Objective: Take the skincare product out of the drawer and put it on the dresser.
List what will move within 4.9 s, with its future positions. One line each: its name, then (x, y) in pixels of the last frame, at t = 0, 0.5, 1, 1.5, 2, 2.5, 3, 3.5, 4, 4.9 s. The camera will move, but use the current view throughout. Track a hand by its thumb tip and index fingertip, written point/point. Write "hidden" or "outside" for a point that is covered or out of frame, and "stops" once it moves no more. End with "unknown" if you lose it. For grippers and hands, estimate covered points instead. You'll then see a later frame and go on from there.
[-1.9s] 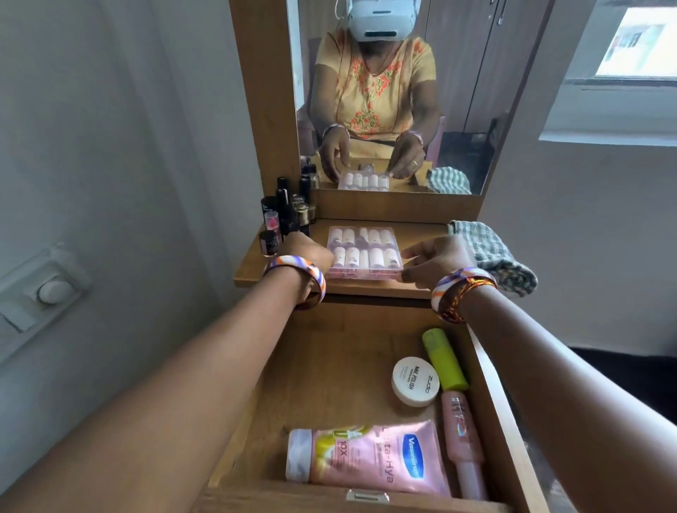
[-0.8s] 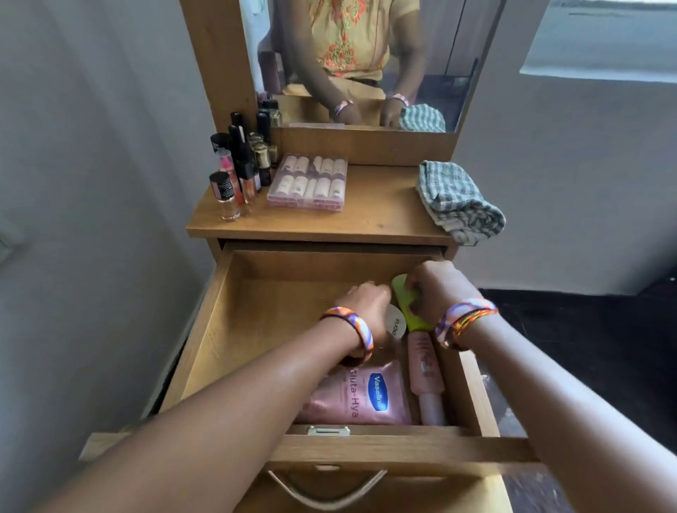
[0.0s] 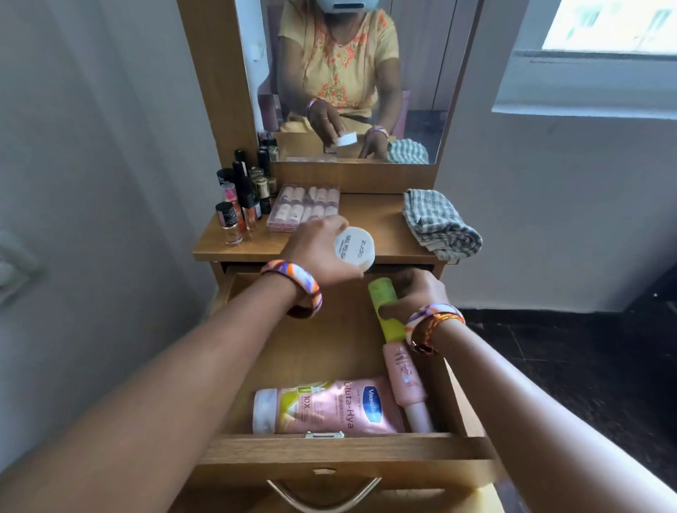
round white jar: (354, 249) (358, 209) (366, 195) (368, 195) (363, 196) (357, 198) stops
lime green bottle: (387, 309) (394, 270) (391, 192) (389, 181) (387, 179) stops
small pink spray bottle: (406, 384) (406, 384) (406, 384) (406, 384) (406, 384) (413, 395) (388, 326) (399, 220) (365, 220) (376, 229)
left hand: (364, 271)/(347, 228) (367, 222)/(345, 192) (370, 203)/(352, 191) (371, 207)/(353, 184) (379, 194)/(372, 181) (370, 361)/(363, 358) (390, 345)/(379, 332) (355, 235)/(350, 214) (360, 248)/(362, 237) (300, 417)/(306, 386)
right hand: (381, 301)/(392, 283) (382, 283)/(391, 259) (390, 195)/(393, 158) (396, 174)/(395, 138) (402, 180)/(397, 157) (394, 359)/(388, 342) (383, 313)/(374, 289) (392, 226)/(417, 221) (378, 224)/(391, 217) (347, 421)/(338, 383)

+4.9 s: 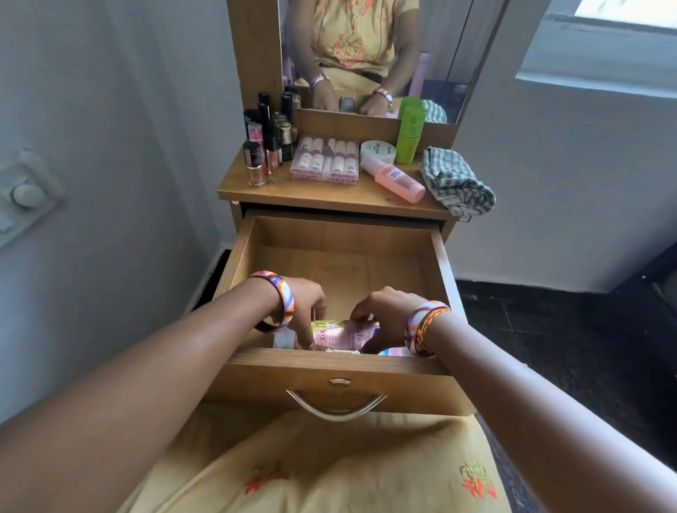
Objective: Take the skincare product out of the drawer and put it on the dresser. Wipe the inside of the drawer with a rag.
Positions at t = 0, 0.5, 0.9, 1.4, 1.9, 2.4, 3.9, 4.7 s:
pink Vaseline lotion tube: (341, 336) (346, 233) (365, 141) (351, 134) (359, 136) stops
green and white checked rag: (457, 182) (457, 182) (457, 182) (457, 182) (457, 182) (448, 168) (368, 268) (378, 293)
left hand: (316, 345)/(320, 322) (325, 245)/(334, 207) (352, 184)/(350, 119) (355, 177)/(351, 125) (364, 178)/(362, 127) (415, 198)/(423, 150) (334, 237)/(336, 239) (242, 274)/(227, 260)
right hand: (359, 351)/(349, 321) (376, 253)/(366, 199) (373, 159)/(398, 136) (363, 150)/(379, 143) (385, 133)/(393, 105) (437, 198)/(441, 180) (395, 257)/(396, 252) (329, 294)/(370, 298)

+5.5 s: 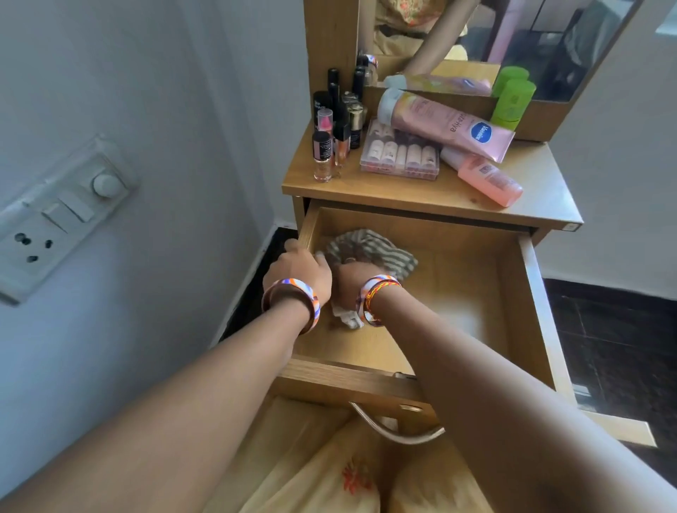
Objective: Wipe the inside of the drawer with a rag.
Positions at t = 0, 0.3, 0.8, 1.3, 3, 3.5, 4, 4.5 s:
green and white checked rag: (367, 264) (351, 312) (374, 304) (454, 286) (421, 349) (381, 354) (328, 361) (492, 380)
left hand: (313, 250)/(293, 253) (317, 236)/(295, 251) (314, 236)/(294, 254) (312, 243)/(292, 252) (307, 240)/(290, 251) (302, 249)/(291, 255) (304, 246)/(292, 249) (303, 252)/(290, 251)
right hand: (333, 294)/(335, 275) (329, 353)/(315, 329) (353, 344)/(358, 300) (429, 289)/(442, 284) (442, 328)/(441, 333) unknown

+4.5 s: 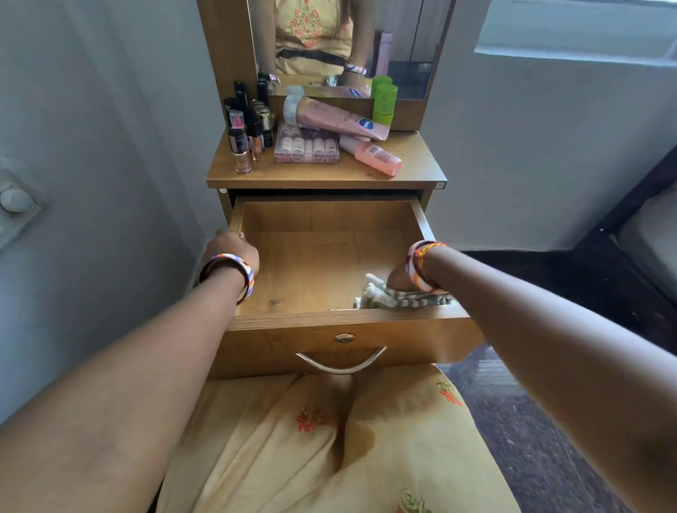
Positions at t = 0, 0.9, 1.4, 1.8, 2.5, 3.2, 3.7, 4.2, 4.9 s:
green and white checked rag: (400, 295) (419, 270) (409, 247) (418, 264) (416, 266) (401, 219) (314, 215) (356, 217) (287, 209)
left hand: (236, 237)/(224, 241) (312, 286)/(311, 289) (306, 289)/(309, 283) (308, 291)/(308, 283) (290, 255)/(289, 251) (234, 268)/(217, 251) (235, 265)/(224, 251) (236, 265)/(223, 250) (233, 257)/(223, 248)
right hand: (415, 282)/(412, 277) (417, 278)/(425, 266) (417, 269)/(438, 238) (436, 288)/(429, 261) (436, 287)/(421, 237) (399, 230)/(420, 199) (303, 216)/(292, 191) (365, 225)/(364, 197) (261, 215)/(247, 184)

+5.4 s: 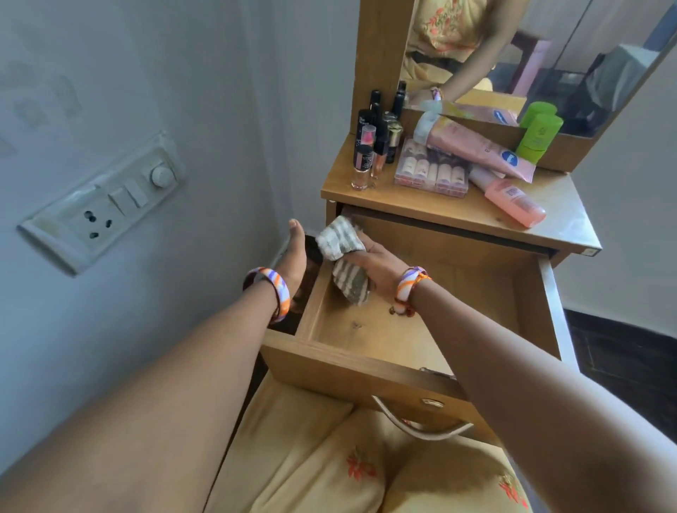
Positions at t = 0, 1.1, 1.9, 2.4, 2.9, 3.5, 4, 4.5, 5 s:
green and white checked rag: (345, 257) (279, 346) hidden hidden outside (530, 344) (527, 294) (488, 316) (452, 305)
left hand: (296, 219)/(296, 241) (263, 231)/(279, 283) (449, 300)/(445, 306) (453, 324)/(442, 331) (455, 345)/(428, 349) (456, 353)/(430, 357) (452, 349)/(428, 356) (451, 277)/(452, 337) (467, 290)/(473, 286)
right hand: (337, 253)/(333, 229) (323, 335)/(307, 320) unknown

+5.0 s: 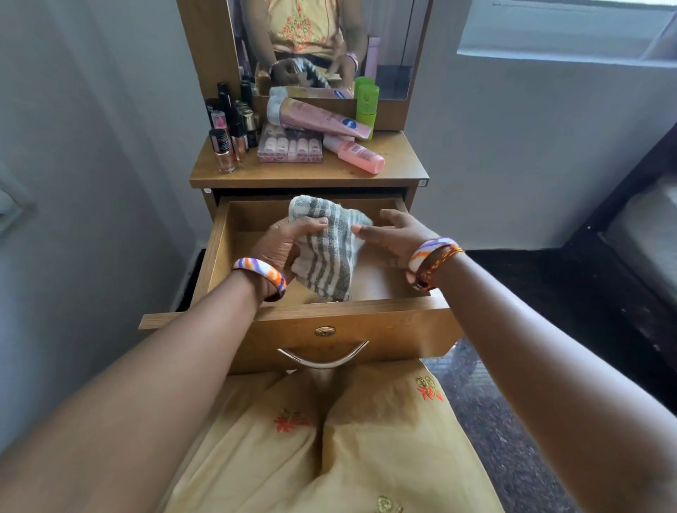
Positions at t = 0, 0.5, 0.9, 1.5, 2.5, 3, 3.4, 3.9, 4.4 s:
green and white checked rag: (326, 245) (334, 232) (332, 234) (337, 245) (358, 181) (431, 124) (412, 145) (396, 139) (402, 146)
left hand: (329, 226)/(334, 222) (315, 188)/(296, 198) (303, 186)/(275, 203) (308, 242)/(316, 228) (336, 157)/(346, 158) (393, 151)/(382, 127) (397, 163)/(395, 138) (378, 150)/(378, 132) (294, 106)/(301, 99)
right hand: (346, 228)/(368, 218) (367, 213)/(368, 217) (356, 222)/(363, 224) (359, 240)/(351, 222) (355, 183)/(359, 152) (438, 127)/(444, 110) (409, 172)/(412, 144) (406, 162)/(396, 148) (356, 98)/(334, 93)

